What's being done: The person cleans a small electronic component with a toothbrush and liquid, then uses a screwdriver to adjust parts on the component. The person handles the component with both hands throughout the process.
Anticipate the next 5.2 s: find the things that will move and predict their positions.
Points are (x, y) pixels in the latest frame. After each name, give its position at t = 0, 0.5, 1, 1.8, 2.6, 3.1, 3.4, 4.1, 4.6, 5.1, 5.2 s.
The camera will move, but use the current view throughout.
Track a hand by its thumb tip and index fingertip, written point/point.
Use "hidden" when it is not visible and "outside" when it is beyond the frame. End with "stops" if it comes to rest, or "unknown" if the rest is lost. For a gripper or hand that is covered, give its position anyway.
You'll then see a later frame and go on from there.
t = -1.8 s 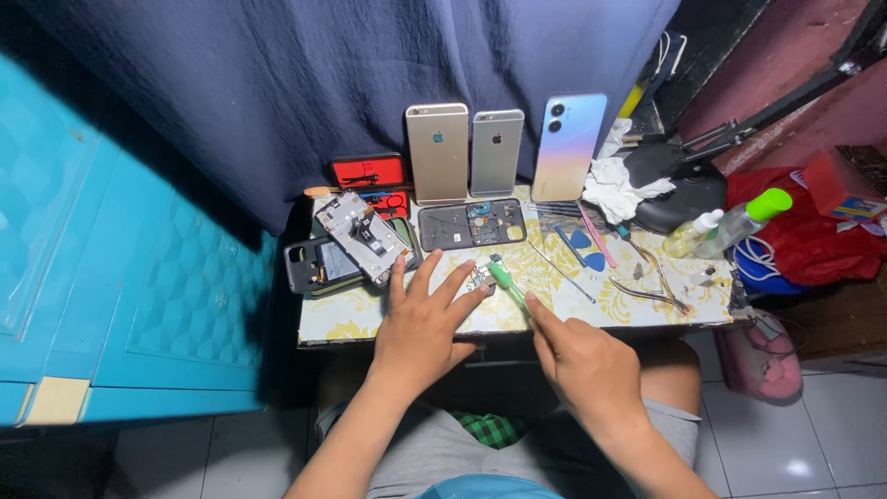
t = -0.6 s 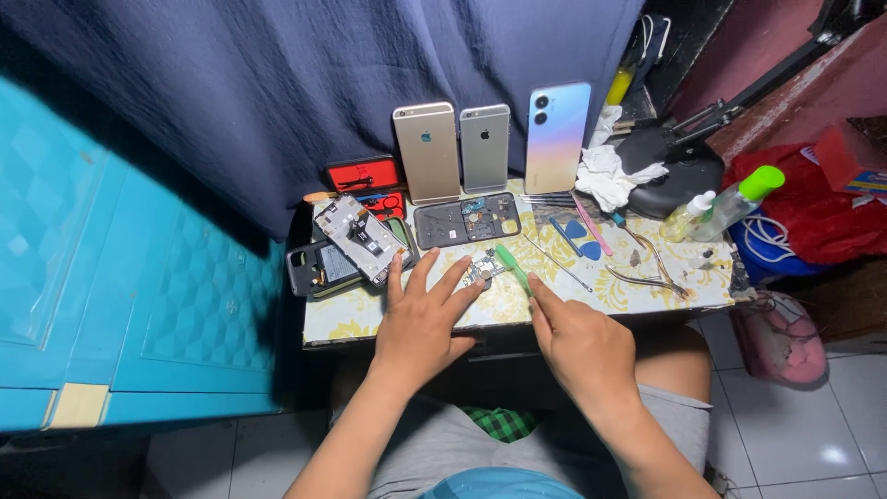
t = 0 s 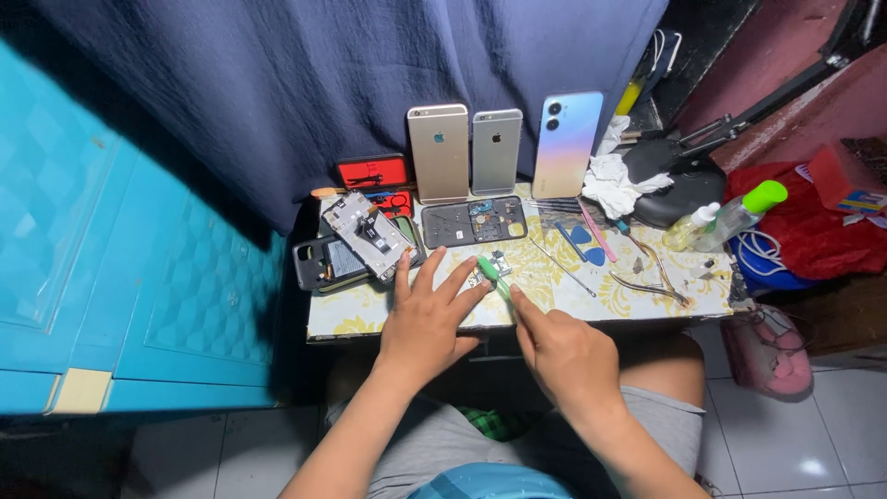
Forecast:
green toothbrush: (509, 295) (516, 288) (508, 289) (510, 294) (535, 299) (529, 301) (525, 301) (518, 291) (506, 293) (513, 289) (515, 288)
right hand: (520, 322)/(513, 292) (525, 309)/(520, 283) (517, 309)/(512, 283) (523, 323)/(515, 292) (551, 324)/(543, 298) (546, 330)/(539, 301) (540, 329)/(534, 300) (531, 315)/(528, 289) (517, 318)/(511, 288) (525, 313)/(522, 287) (525, 313)/(521, 287)

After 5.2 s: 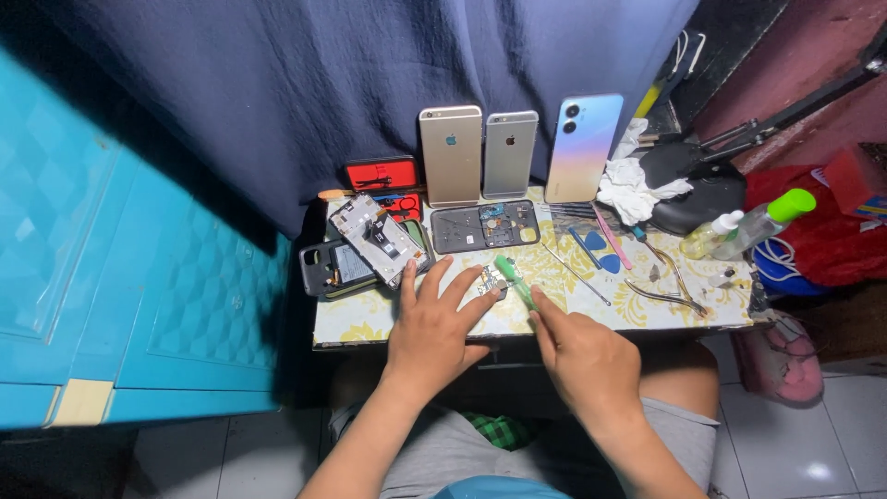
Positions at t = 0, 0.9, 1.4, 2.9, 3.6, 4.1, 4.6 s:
green toothbrush: (527, 295) (523, 310) (539, 309) (531, 306) (540, 303) (541, 314) (547, 306)
right hand: (538, 322)/(533, 295) (540, 336)/(532, 306) (551, 340)/(546, 308) (540, 337)/(537, 303) (553, 327)/(547, 305) (554, 334)/(547, 311) (555, 326)/(550, 302)

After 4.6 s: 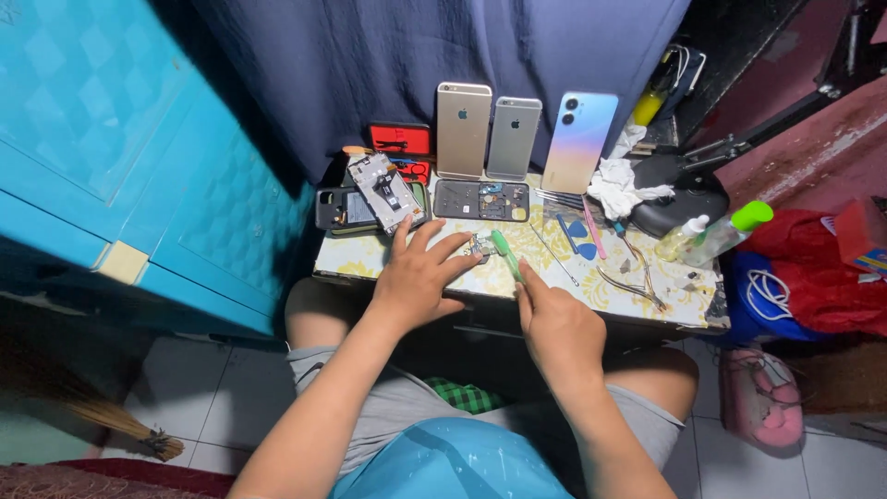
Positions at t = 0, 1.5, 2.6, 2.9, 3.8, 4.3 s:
green toothbrush: (517, 272) (524, 280) (613, 239) stops
thin metal screwdriver tool: (554, 255) (554, 255) (554, 255) (559, 259) (456, 316) (453, 327)
left hand: (460, 305)/(475, 261) (460, 307)/(476, 256) (469, 307)/(478, 249) (483, 317)/(478, 248) (451, 316)/(470, 323) (455, 314)/(472, 328)
right hand: (520, 289)/(522, 271) (529, 310)/(531, 280) (566, 267)/(574, 264) (568, 267)/(579, 275) (506, 334)/(500, 323) (491, 350)/(488, 359)

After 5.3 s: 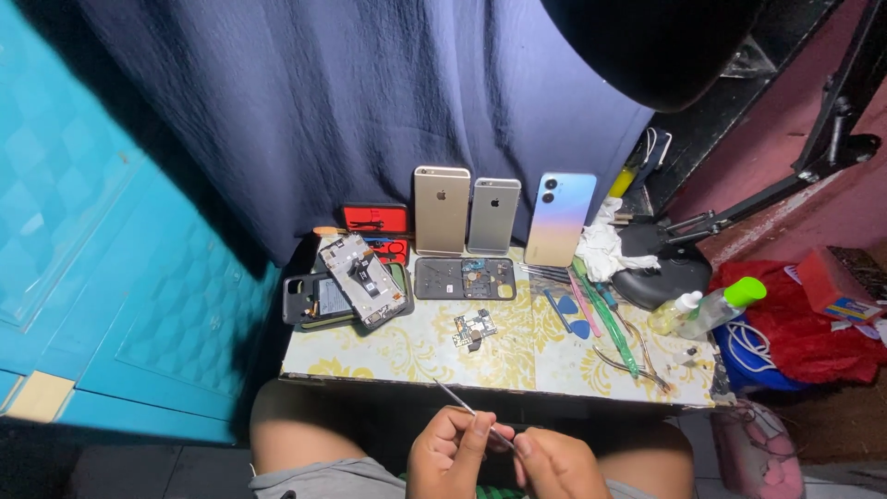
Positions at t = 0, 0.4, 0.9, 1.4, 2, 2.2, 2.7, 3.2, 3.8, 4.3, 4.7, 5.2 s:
thin metal screwdriver tool: (480, 417) (506, 415) (511, 397) (522, 339) (526, 331) (524, 334) (525, 337) (528, 329) (515, 324) stops
left hand: (487, 415)/(495, 431) (490, 391)/(498, 403) (499, 382)/(501, 402) (491, 328)/(497, 341) (483, 378)/(472, 334) (478, 336)/(478, 320) (488, 349)/(480, 323) (492, 387)/(475, 329) (493, 387)/(477, 332) (493, 387)/(477, 333) (489, 397)/(477, 333) (488, 395)/(478, 332)
right hand: (521, 437)/(524, 484) (531, 461)/(529, 427) (521, 421)/(512, 399) (507, 336)/(512, 339) (519, 331)/(525, 326) (517, 336)/(526, 334) (514, 338)/(529, 340) (515, 332)/(528, 333) (502, 327)/(515, 326) stops

